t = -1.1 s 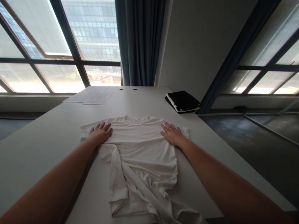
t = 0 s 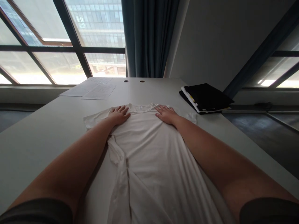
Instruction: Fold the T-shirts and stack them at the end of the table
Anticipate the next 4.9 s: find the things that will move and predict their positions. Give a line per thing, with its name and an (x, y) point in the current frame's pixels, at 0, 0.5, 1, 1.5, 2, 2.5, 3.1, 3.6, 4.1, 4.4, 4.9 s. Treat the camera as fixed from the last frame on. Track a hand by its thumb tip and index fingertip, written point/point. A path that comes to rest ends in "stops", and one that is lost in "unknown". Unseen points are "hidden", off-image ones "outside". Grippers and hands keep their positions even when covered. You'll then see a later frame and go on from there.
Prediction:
white T-shirt: (150, 152) (150, 151) (150, 150) (150, 149) (149, 149) (152, 149) (153, 156) (151, 174) stops
left hand: (130, 114)/(128, 108) (130, 109)/(128, 104) (129, 109)/(127, 106) (130, 109)/(128, 104) (130, 110)/(129, 105) (134, 125)/(138, 120) outside/(124, 207) outside outside outside outside
right hand: (155, 114)/(155, 108) (156, 109)/(156, 104) (156, 110)/(158, 106) (155, 111)/(156, 105) (152, 112)/(151, 106) (165, 112)/(164, 108) (172, 154)/(169, 139) (169, 163)/(163, 146) stops

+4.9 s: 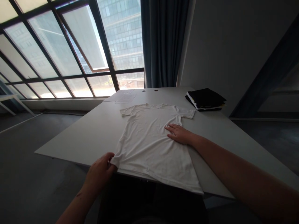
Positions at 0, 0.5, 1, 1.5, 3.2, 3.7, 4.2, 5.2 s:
white T-shirt: (155, 134) (154, 134) (152, 133) (152, 134) (150, 142) (151, 143) (150, 141) (148, 139)
left hand: (112, 163)/(114, 158) (110, 159)/(109, 158) (100, 162)/(107, 161) (112, 154)/(113, 154) (124, 115)/(122, 114) unknown
right hand: (167, 135)/(165, 127) (168, 136)/(165, 129) (174, 184)/(173, 178) (166, 161)/(164, 162) (184, 119)/(185, 118) (192, 115)/(197, 116) (193, 111)/(194, 109) (165, 120)/(164, 114)

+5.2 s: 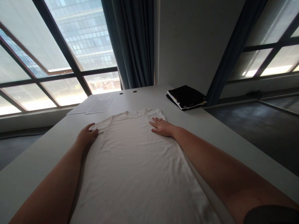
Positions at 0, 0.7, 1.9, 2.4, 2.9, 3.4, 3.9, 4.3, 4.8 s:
white T-shirt: (135, 157) (136, 157) (138, 158) (138, 158) (143, 155) (142, 155) (142, 155) (146, 150) (145, 149)
left hand: (98, 130)/(94, 125) (100, 125)/(99, 124) (120, 129)/(121, 126) (121, 132)/(122, 125) (122, 120)/(119, 117) (123, 121)/(120, 117) (125, 126)/(125, 120) (126, 122)/(126, 117) (121, 131)/(120, 124)
right hand: (151, 130)/(149, 122) (151, 130)/(148, 123) (150, 131)/(148, 123) (151, 131)/(149, 123) (151, 131)/(148, 123) (153, 126)/(151, 117) (153, 124)/(153, 117) (152, 119)/(151, 113) (161, 116)/(158, 111)

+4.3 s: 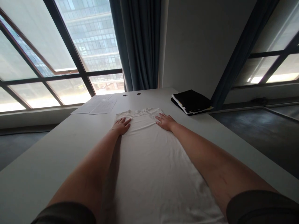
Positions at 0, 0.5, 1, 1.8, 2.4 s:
white T-shirt: (149, 154) (149, 154) (142, 160) (142, 170) (140, 166)
left hand: (130, 124)/(130, 119) (125, 134)/(124, 127) (90, 213)/(98, 188) outside outside
right hand: (156, 122)/(156, 117) (166, 121)/(164, 115) (184, 204)/(168, 181) (154, 174)/(150, 170) (111, 129)/(113, 126)

